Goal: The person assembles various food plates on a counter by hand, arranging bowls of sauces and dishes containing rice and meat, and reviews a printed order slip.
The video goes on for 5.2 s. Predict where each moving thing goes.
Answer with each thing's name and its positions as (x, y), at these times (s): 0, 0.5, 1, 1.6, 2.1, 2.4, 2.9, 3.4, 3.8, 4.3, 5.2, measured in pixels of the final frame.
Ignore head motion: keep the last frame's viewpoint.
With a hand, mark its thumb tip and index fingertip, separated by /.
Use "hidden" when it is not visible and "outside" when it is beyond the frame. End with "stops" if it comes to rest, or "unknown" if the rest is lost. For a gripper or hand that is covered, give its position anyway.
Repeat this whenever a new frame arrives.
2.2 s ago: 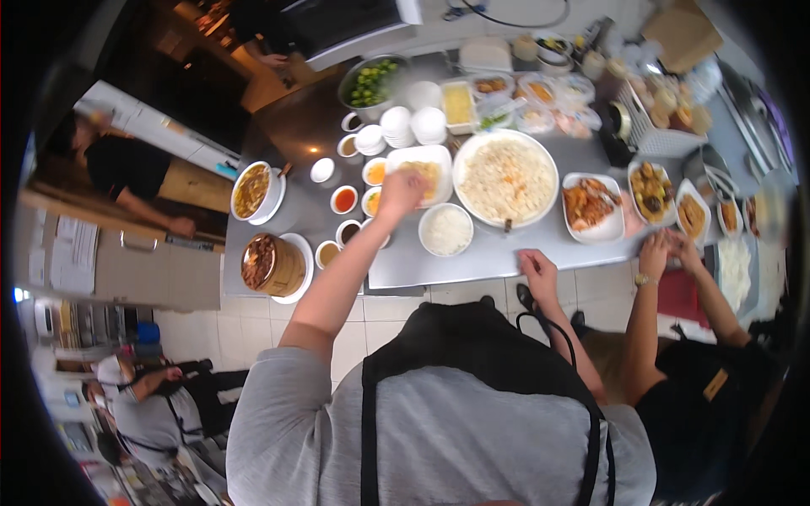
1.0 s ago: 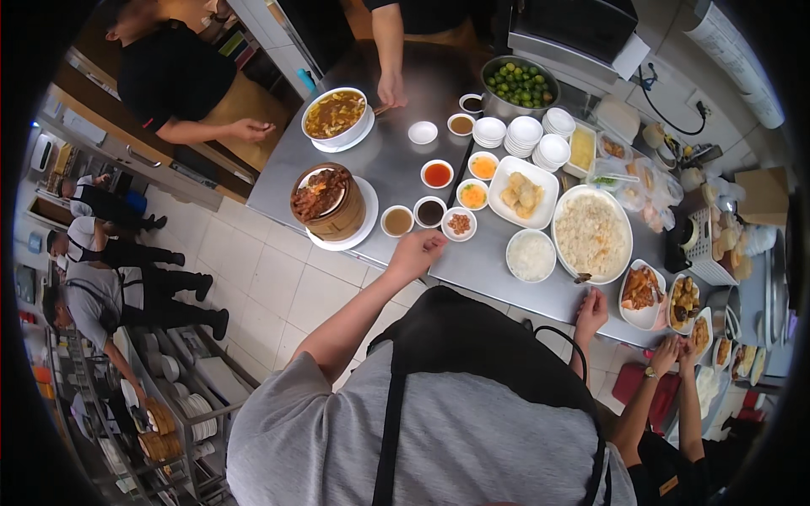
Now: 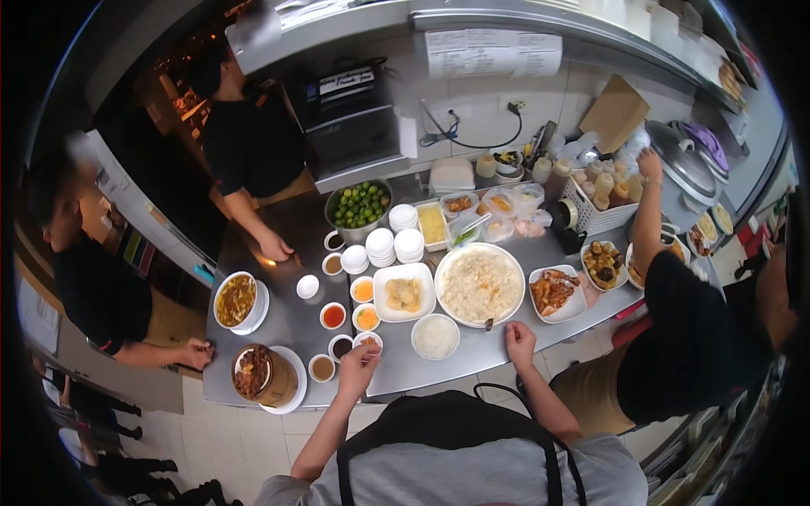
large white bowl of fried rice: (480, 285) (480, 285) (480, 285) (480, 285) (480, 285) (480, 285) (480, 285) (480, 285) (478, 282) (476, 297) (183, 382)
left hand: (377, 354)/(377, 347) (392, 338)/(393, 330) (400, 347)/(400, 343) (406, 331)/(405, 338) (378, 349)/(378, 346) (291, 382)/(285, 376) (266, 376)/(258, 369) (269, 378)/(259, 366) (292, 358)/(283, 349) (421, 308)/(434, 306) (165, 405)/(172, 394)
right hand: (510, 322)/(509, 323) (508, 321)/(507, 321) (507, 322)/(507, 322) (506, 322)/(505, 323) (504, 321)/(502, 323) (505, 319)/(503, 320) (505, 321)/(502, 321) (509, 320)/(506, 319) (499, 304)/(497, 299) (512, 327)/(511, 307) (433, 347)/(431, 298)

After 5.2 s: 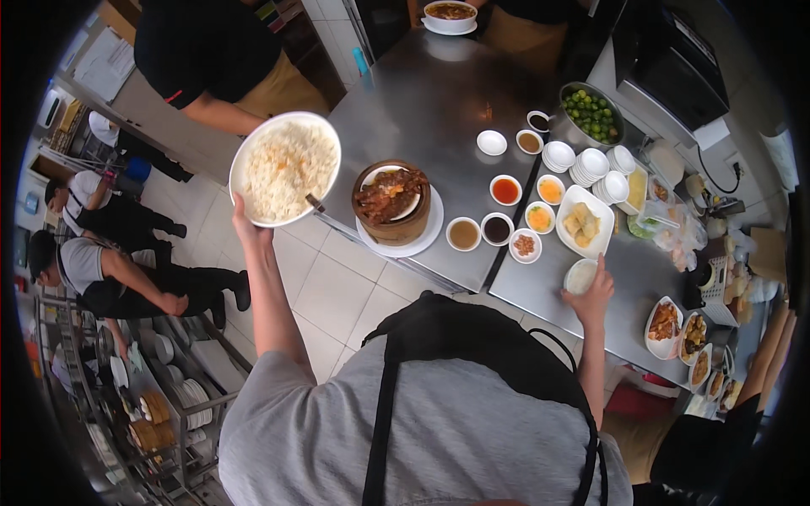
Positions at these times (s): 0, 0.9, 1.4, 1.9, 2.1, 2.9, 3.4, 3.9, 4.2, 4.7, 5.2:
large white bowl of fried rice: (286, 170) (326, 171) (329, 158) stops
small bowl of white rice: (582, 276) (397, 135) (389, 132) stops
square white plate of pale rolls: (583, 223) (583, 223) (583, 223) (593, 239) (556, 211) (450, 158) stops
small empty white saucer: (491, 143) (491, 143) (491, 143) (491, 144) (504, 134) (510, 127) stops
white plate of roast chicken with crackers: (664, 326) (664, 326) (664, 326) (664, 326) (664, 326) (664, 326) (653, 322) (651, 285) (658, 279) (664, 283) (664, 283)
pink cloth: (676, 348) (676, 348) (676, 348) (676, 348) (676, 348) (676, 348) (676, 348) (676, 348) (676, 348) (675, 342) (676, 328)
left hand: (237, 188)/(253, 175) (288, 185)/(298, 186) (286, 168)/(282, 164) (487, 137)/(478, 138) (498, 121)/(497, 126) (456, 71)/(460, 76) (619, 262)/(617, 256) (639, 276)/(630, 280) (641, 268)/(634, 273) (625, 272)/(620, 274) (699, 222)/(696, 224)
right hand: (569, 290)/(606, 253) (394, 153)/(409, 113) (609, 251)/(621, 243) (610, 275)/(612, 265) (584, 244)/(585, 232) (551, 191)/(549, 190) (663, 355)/(665, 352) (665, 358)/(662, 356) (673, 350)/(672, 345) (661, 343)/(661, 341) (649, 331)/(650, 327)

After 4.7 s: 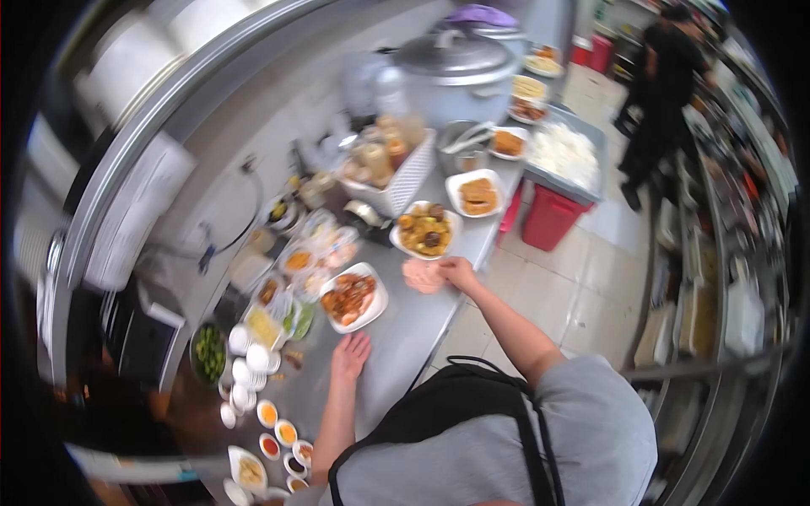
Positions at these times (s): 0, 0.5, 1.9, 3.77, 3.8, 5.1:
pink cloth: (424, 275) (399, 288) (415, 286) stops
white plate of orange stir-fry: (544, 57) (544, 57) (544, 57) (562, 62) (567, 61) (448, 369)
white plate of brown fried chicken pieces: hidden hidden hidden (560, 57) (571, 55) (529, 186)
left hand: (348, 330)/(354, 327) (256, 303)/(265, 296) (597, 196)/(596, 201) (565, 64)/(562, 65) (566, 65)/(563, 67) (468, 385)/(453, 382)
right hand: (442, 264)/(442, 260) (419, 291)/(417, 288) (630, 176)/(626, 176) (568, 61)/(563, 65) (573, 61)/(568, 64) (550, 169)/(537, 174)

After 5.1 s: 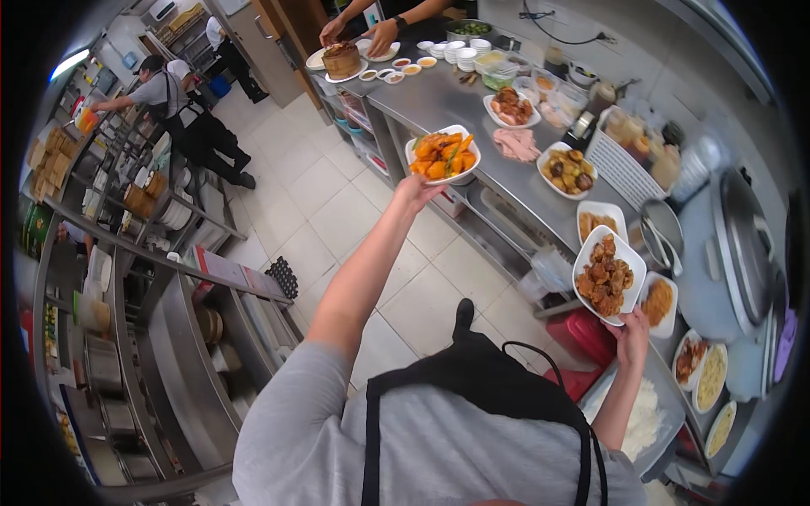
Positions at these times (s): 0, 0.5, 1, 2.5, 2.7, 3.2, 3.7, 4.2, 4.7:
pink cloth: (516, 144) (516, 144) (516, 144) (516, 144) (516, 144) (508, 149) (474, 123) (495, 165) (496, 147)
white plate of orange stir-fry: (443, 156) (441, 107) (444, 85) stops
white plate of brown fried chicken pieces: (607, 275) (489, 129) (449, 101) (476, 105) (471, 106) (470, 108) (480, 110) (418, 56) (342, 78)
left hand: (425, 173)/(432, 168) (425, 122)/(427, 125) (424, 96)/(436, 96) (455, 97)/(468, 101) (452, 99)/(465, 102) (450, 98)/(463, 102) (460, 103)/(473, 107) (395, 61)/(406, 61) (332, 83)/(335, 86)
right hand: (624, 309)/(620, 294) (514, 150)/(513, 141) (458, 123)/(468, 124) (458, 108)/(471, 104) (463, 99)/(478, 98) (510, 152)/(517, 154) (483, 136)/(486, 141) (507, 182)/(515, 181) (508, 171)/(517, 170)

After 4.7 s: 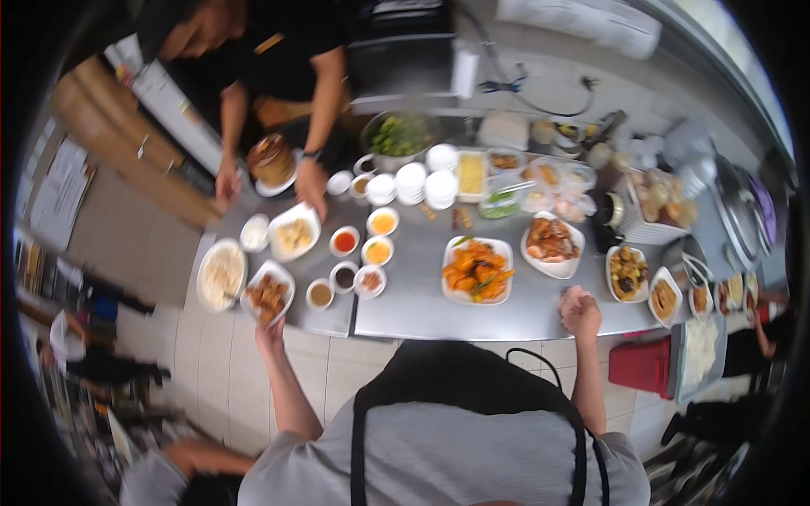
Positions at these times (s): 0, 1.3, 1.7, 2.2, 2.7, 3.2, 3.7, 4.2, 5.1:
pink cloth: (576, 305) (584, 308) (588, 277) (562, 327) (578, 299) (585, 283) (586, 294) stops
white plate of brown fried chicken pieces: (267, 293) (308, 128) stops
printed order slip: hidden outside outside outside (523, 3) (530, 5) (556, 5) stops
left hand: (262, 312)/(264, 308) (502, 186)/(504, 169) (441, 79)/(435, 68) (477, 8)/outside (490, 18)/(495, 13) (492, 25)/(495, 21) (517, 19)/(519, 12) (459, 36)/(465, 30) (677, 139)/(667, 119)
right hand: (574, 303)/(580, 296) (557, 309)/(569, 295) (570, 271)/(584, 259) (548, 326)/(557, 313) (561, 295)/(581, 280) (575, 304)/(591, 292) (506, 464)/(513, 465) (595, 424)/(601, 422) (727, 334)/(724, 335)

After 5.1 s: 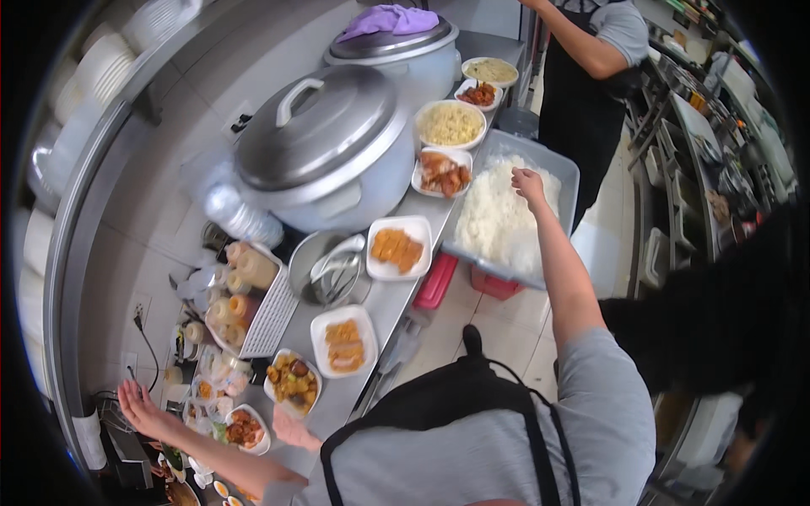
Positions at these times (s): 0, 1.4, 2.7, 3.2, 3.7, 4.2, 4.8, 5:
pink cloth: (292, 428) (292, 428) (292, 428) (292, 428) (292, 428) (301, 418) (284, 450) (292, 451)
white plate of dark red glazed meat: (478, 95) (416, 262) (257, 471) (240, 420) (239, 416) (216, 460) (275, 375) (297, 360)
left hand: (130, 397)/(122, 386) (356, 352)/(343, 329) outside/(250, 499) (222, 470)/(219, 460) (222, 474)/(221, 467) (218, 497)/(217, 489) (233, 458)/(230, 440) (251, 448)/(247, 429)
right hand: (512, 169)/(510, 174) (435, 258)/(414, 255) (219, 377)/(221, 376) (191, 428)/(191, 425) (196, 452)/(193, 449) (318, 421)/(313, 416) (282, 426)/(274, 421) (290, 431)/(283, 420)

